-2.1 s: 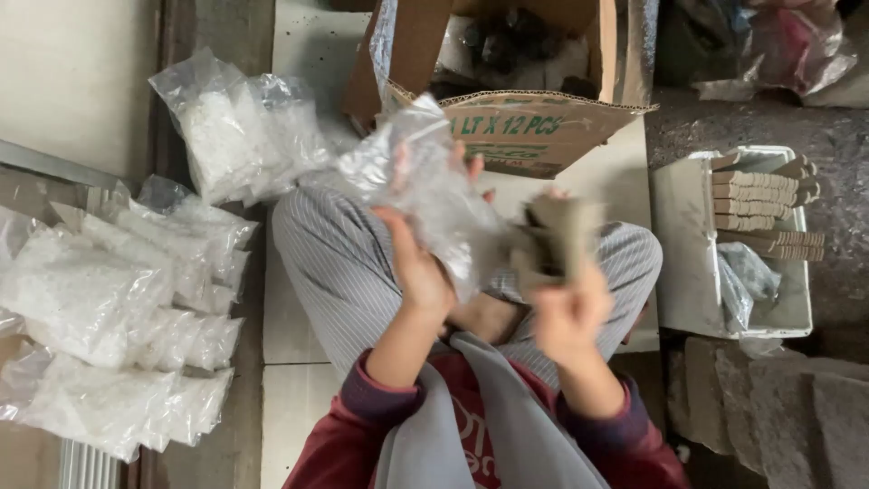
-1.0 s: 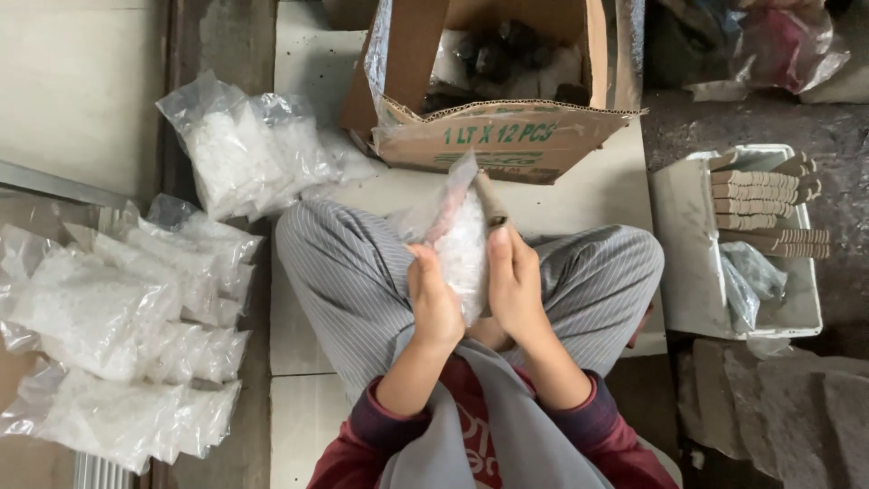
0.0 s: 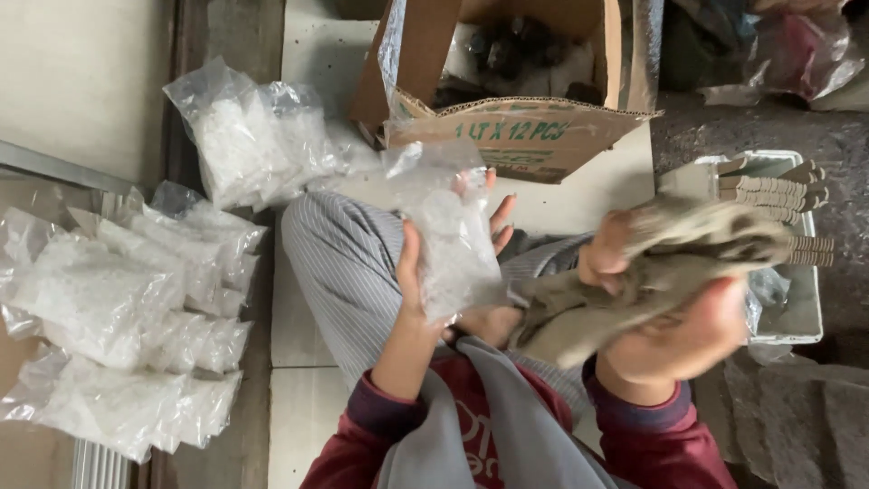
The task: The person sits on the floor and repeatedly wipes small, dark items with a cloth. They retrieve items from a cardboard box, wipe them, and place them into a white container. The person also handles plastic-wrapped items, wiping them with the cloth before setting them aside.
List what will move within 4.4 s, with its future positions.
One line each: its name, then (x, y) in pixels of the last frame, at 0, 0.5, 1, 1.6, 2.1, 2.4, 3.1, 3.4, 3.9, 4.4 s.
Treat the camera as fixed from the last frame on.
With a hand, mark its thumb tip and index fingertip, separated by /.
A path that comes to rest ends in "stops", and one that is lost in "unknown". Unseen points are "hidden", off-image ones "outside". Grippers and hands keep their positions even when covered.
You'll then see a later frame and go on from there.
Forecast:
olive-beige cloth: (645, 269) (459, 248) (483, 240) (462, 253) (484, 246) (505, 262) (488, 229) (471, 226) (670, 117) (481, 252)
clear bag of white granules: (451, 238) (445, 195) (473, 197) (425, 223) (439, 236) (442, 238) (433, 230) (435, 266) (457, 283) (422, 203)
left hand: (408, 221)/(464, 177) (437, 220)/(530, 222) (447, 228)/(503, 224) (395, 193)/(407, 170) (415, 236)/(411, 213) (396, 206)/(441, 164) (435, 284)/(374, 217) (440, 304)/(398, 239) (447, 316)/(421, 239) (438, 240)/(368, 202)
right hand: (734, 262)/(640, 225) (444, 260)/(454, 217) (496, 230)/(521, 199) (439, 313)/(428, 273) (496, 243)/(478, 265) (514, 262)/(504, 245) (501, 249)/(498, 179) (449, 234)/(488, 150) (704, 87)/(679, 77) (453, 263)/(474, 222)

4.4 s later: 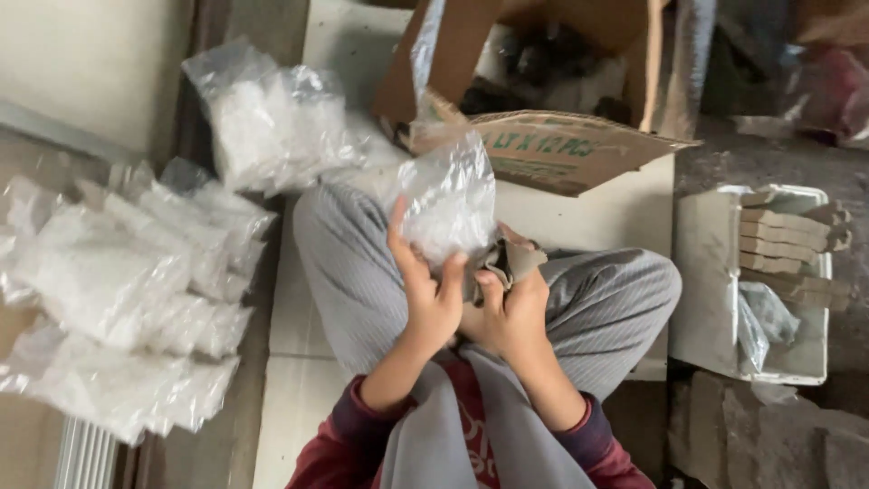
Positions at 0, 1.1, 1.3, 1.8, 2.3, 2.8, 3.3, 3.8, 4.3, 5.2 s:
olive-beige cloth: (508, 264) (114, 367) (165, 367) (484, 349) (570, 312) (623, 181) (633, 199) (626, 193) (633, 210) (574, 223)
clear bag of white granules: (448, 204) (87, 408) (91, 386) stops
clear bag of white granules: hidden hidden hidden hidden hidden (622, 64) (585, 165) (569, 146) (656, 25) (513, 238)
left hand: (466, 247)/(396, 200) (33, 366)/outside (54, 353)/outside (24, 355)/outside (367, 126)/(357, 98) (564, 41)/(569, 26) (599, 173)/(571, 181) (571, 154)/(549, 142) (642, 69)/outside (456, 215)/(525, 199)
right hand: (478, 273)/(502, 231) (117, 362)/(58, 356) (144, 368)/(124, 343) (505, 309)/(477, 335) (556, 278)/(552, 259) (600, 169)/(626, 138) (626, 193)/(618, 167) (619, 186)/(618, 161) (615, 182)/(633, 142) (518, 266)/(543, 208)

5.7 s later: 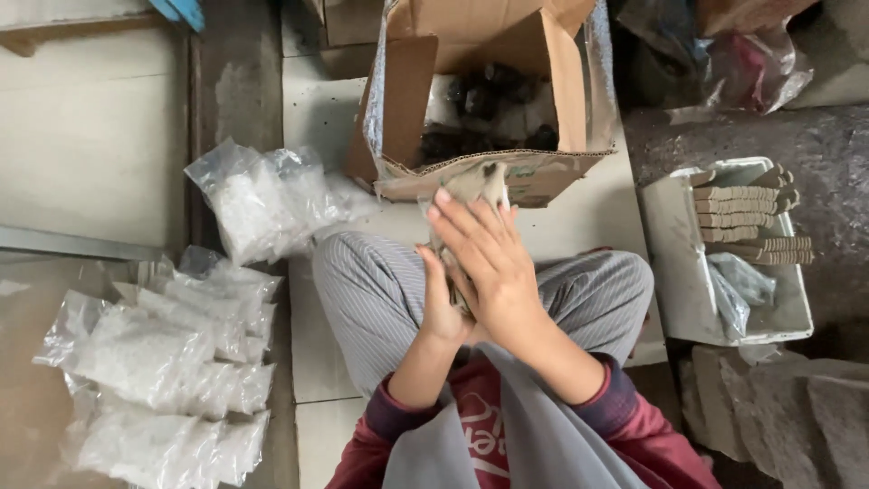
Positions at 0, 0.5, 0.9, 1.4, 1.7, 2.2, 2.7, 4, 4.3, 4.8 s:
olive-beige cloth: (475, 204) (485, 248) (490, 174) (527, 222) (529, 211) (498, 153) (479, 196) (469, 245) (569, 202) (488, 223)
clear bag of white granules: (441, 231) (451, 184) (478, 239) (489, 202) (494, 195) (486, 256) (470, 265) (498, 304) (511, 297) (496, 297)
left hand: (415, 242)/(466, 225) (448, 186)/(419, 164) (470, 217)/(465, 179) (456, 198)/(449, 172) (495, 228)/(480, 178) (454, 200)/(488, 188) (431, 200)/(462, 191) (478, 261)/(485, 299) (475, 273)/(485, 311) (484, 252)/(512, 275)
right hand: (442, 249)/(429, 210) (493, 225)/(499, 182) (491, 159)/(478, 117) (532, 196)/(529, 190) (537, 190)/(542, 190) (487, 216)/(472, 166) (455, 269)/(442, 226) (488, 236)/(484, 241) (617, 136)/(567, 182) (495, 217)/(511, 236)

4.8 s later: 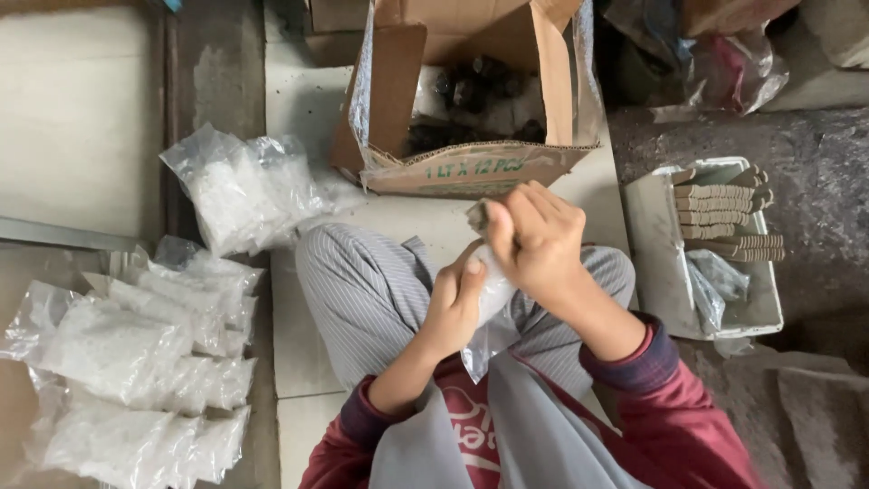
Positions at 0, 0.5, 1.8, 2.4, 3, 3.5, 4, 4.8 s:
olive-beige cloth: (482, 217) (477, 253) (531, 211) (482, 231) (484, 209) (573, 235) (501, 253) (523, 230)
clear bag of white granules: (489, 292) (482, 308) (490, 301) (448, 208) (436, 196) (429, 206) (432, 230) (357, 211)
left hand: (478, 246)/(505, 270) (480, 269)/(477, 303) (465, 268)/(491, 299) (424, 204)/(484, 202) (385, 190)/(422, 158) (352, 217)/(360, 154) (395, 252)/(394, 223) (269, 246)/(284, 162)
right hand: (489, 211)/(504, 231) (484, 238)/(468, 257) (548, 219)/(550, 233) (450, 290)/(435, 249) (475, 214)/(500, 153) (630, 225)/(561, 189) (472, 277)/(493, 211) (578, 214)/(520, 214)

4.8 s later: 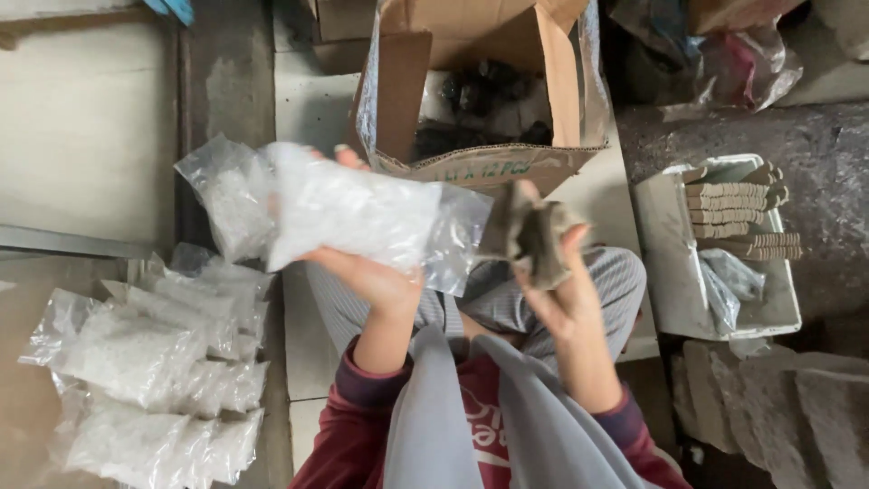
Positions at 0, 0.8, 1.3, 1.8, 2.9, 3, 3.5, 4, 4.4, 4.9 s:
olive-beige cloth: (532, 234) (576, 235) (523, 284) (508, 279) (565, 275) (584, 260) (479, 261) (488, 303) (517, 298) (511, 302)
clear bag of white granules: (367, 217) (424, 230) (406, 220) (466, 237) (458, 277) (457, 273) (481, 300) (461, 305) (477, 281) (466, 291)
left hand: (281, 253)/(295, 171) (354, 241)/(355, 189) (332, 238)/(340, 174) (417, 229)/(419, 226) (464, 275)/(452, 297) (460, 272)/(450, 295) (469, 279)/(471, 299) (471, 268)/(483, 286) (480, 276)/(501, 254) (472, 267)/(462, 288)
right hand: (587, 216)/(529, 217) (539, 230)/(551, 208) (491, 274)/(487, 259) (498, 237)/(501, 250) (561, 241)/(546, 232) (596, 236)/(584, 211) (494, 288)/(463, 274) (490, 342)/(483, 339) (505, 264)/(498, 252) (500, 285)/(489, 236)

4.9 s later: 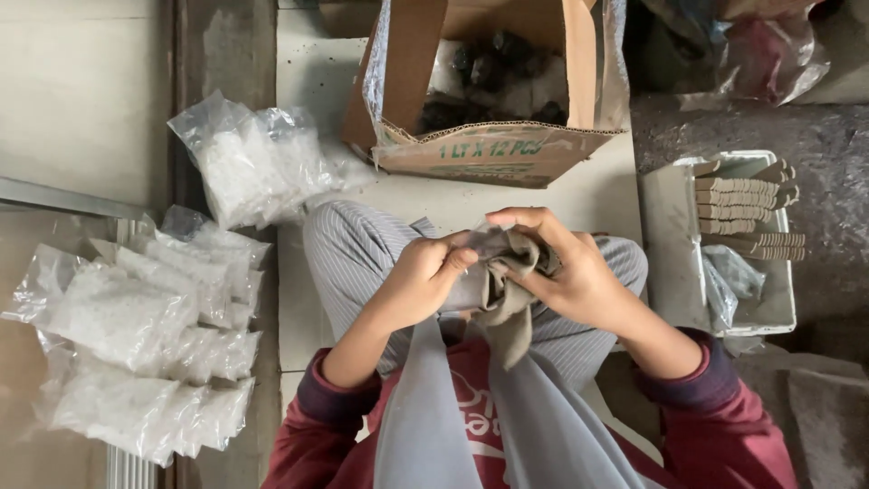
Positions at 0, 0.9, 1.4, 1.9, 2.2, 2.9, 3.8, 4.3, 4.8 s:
olive-beige cloth: (516, 285) (518, 284) (529, 315) (643, 256) (526, 272) (574, 244) (477, 279) (483, 248) (514, 294)
clear bag of white granules: (468, 272) (464, 271) (471, 293) (480, 279) (487, 232) (486, 251) (408, 288) (436, 279) (439, 266)
left hand: (477, 247)/(464, 268) (471, 243)/(442, 281) (495, 255)/(460, 296) (477, 255)/(494, 240) (472, 227)/(468, 191) (449, 229)/(448, 184) (390, 191)/(421, 157) (374, 240)/(377, 140) (376, 230)/(401, 148)
right hand: (505, 268)/(497, 215) (508, 259)/(510, 224) (524, 283)/(523, 246) (665, 208)/(686, 184) (524, 262)/(530, 248) (527, 230)/(530, 220) (512, 322)/(496, 264) (503, 270)/(471, 226) (494, 197)/(491, 235)

